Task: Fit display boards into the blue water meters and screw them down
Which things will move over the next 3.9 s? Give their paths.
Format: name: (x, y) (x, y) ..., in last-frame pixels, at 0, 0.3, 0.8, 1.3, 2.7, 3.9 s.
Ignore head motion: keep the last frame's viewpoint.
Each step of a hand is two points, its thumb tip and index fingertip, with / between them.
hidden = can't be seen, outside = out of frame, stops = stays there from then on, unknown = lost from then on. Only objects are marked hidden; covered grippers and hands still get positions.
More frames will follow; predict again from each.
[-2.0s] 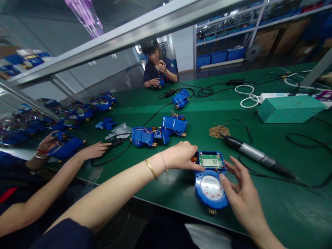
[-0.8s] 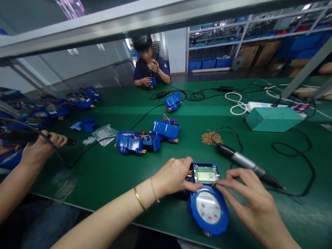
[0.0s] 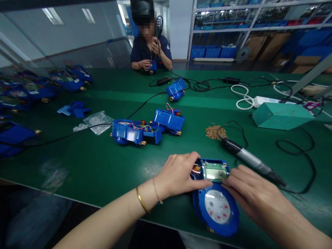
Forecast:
left hand: (213, 185)/(199, 164) (215, 187)/(202, 163) (215, 197)/(203, 158) (210, 192)/(202, 158) (210, 184)/(203, 165) (205, 185)/(201, 173)
right hand: (230, 182)/(222, 186) (247, 189)/(240, 180) (226, 183)/(222, 187) (228, 187)/(224, 191) (238, 204)/(218, 191) (225, 203)/(210, 188)

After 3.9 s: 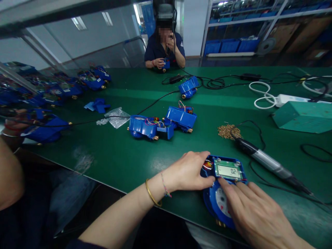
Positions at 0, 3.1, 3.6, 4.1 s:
blue water meter with fitted display: (223, 192) (209, 87) stops
blue water meter: (144, 127) (150, 155) (221, 185) (218, 164)
LCD display board in blue tray: (165, 129) (169, 137) (209, 145) (214, 137)
left hand: (215, 179)/(212, 168) (143, 147)/(146, 141) (207, 184)/(196, 163) (221, 137)/(214, 143)

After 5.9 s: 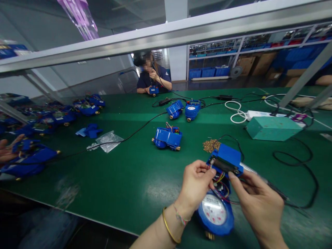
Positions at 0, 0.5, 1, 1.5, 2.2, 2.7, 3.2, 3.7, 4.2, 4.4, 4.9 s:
LCD display board in blue tray: (226, 160) (229, 162) (226, 163) (223, 163) (222, 165) (220, 167) (219, 165) (217, 165) (213, 162) stops
left hand: (219, 169)/(212, 171) (219, 166)/(211, 170) (221, 169)/(211, 173) (217, 168)/(211, 172) (212, 171)/(210, 177) (213, 175)/(203, 155) (211, 176)/(212, 152) (210, 177)/(212, 155) (209, 173)/(206, 155) (210, 175)/(206, 156) (212, 175)/(206, 157)
right hand: (229, 176)/(231, 172) (231, 175)/(234, 174) (229, 173)/(232, 171) (227, 170)/(229, 171) (226, 172)/(228, 174) (227, 171)/(223, 174) (227, 171)/(225, 173) (223, 168)/(227, 176) (224, 177)/(222, 176) (212, 177)/(209, 179) (213, 179)/(210, 180)

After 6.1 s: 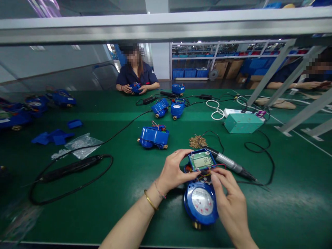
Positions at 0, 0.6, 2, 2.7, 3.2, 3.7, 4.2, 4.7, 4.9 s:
LCD display board in blue tray: (201, 161) (202, 162) (203, 163) (202, 163) (201, 161) (201, 165) (203, 170) stops
left hand: (200, 173)/(195, 153) (199, 173)/(197, 153) (199, 175)/(198, 154) (200, 174)/(196, 155) (198, 173)/(194, 154) (196, 177)/(197, 156) (209, 188)/(201, 158) (210, 185)/(200, 163) (210, 185)/(198, 163)
right hand: (213, 177)/(207, 175) (210, 174)/(209, 176) (209, 176)/(209, 179) (209, 175)/(208, 181) (205, 170)/(206, 176) (206, 172)/(220, 151) (207, 176)/(219, 154) (206, 178)/(218, 155) (209, 185)/(216, 155)

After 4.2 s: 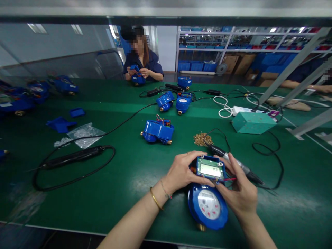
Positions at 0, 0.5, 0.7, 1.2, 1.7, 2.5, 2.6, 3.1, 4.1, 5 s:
LCD display board in blue tray: (211, 169) (210, 171) (209, 171) (209, 172) (207, 168) (205, 164) (205, 164) (206, 163) (207, 174) (202, 176)
left hand: (218, 190)/(209, 157) (218, 187)/(208, 162) (218, 186)/(206, 162) (218, 185)/(209, 159) (216, 181)/(206, 157) (212, 175)/(201, 154) (212, 175)/(201, 154) (214, 176)/(202, 154) (216, 190)/(207, 164) (210, 193)/(201, 165)
right hand: (213, 176)/(230, 155) (213, 178)/(229, 156) (217, 187)/(227, 156) (230, 180)/(232, 188) (228, 174)/(229, 178) (216, 171)/(216, 178) (215, 170)/(214, 177) (217, 169)/(216, 173) (220, 180)/(214, 186) (220, 181)/(216, 178)

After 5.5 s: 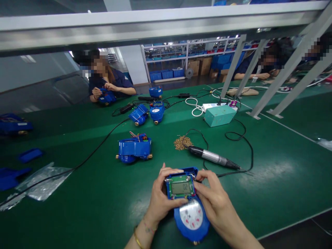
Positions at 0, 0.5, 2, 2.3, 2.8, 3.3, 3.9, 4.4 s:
LCD display board in blue tray: (181, 187) (184, 190) (187, 184) (188, 181) (189, 183) (189, 183) (187, 181) (186, 182)
left hand: (190, 204)/(179, 175) (193, 205)/(181, 175) (193, 198)/(185, 172) (196, 196)/(186, 172) (197, 198)/(187, 173) (196, 199)/(186, 174) (194, 196)/(185, 172) (194, 195)/(184, 172)
right hand: (200, 188)/(190, 189) (199, 191)/(191, 191) (200, 193)/(193, 190) (199, 189)/(190, 184) (204, 192)/(200, 182) (207, 187)/(204, 188) (202, 183)/(200, 185) (206, 188)/(198, 188)

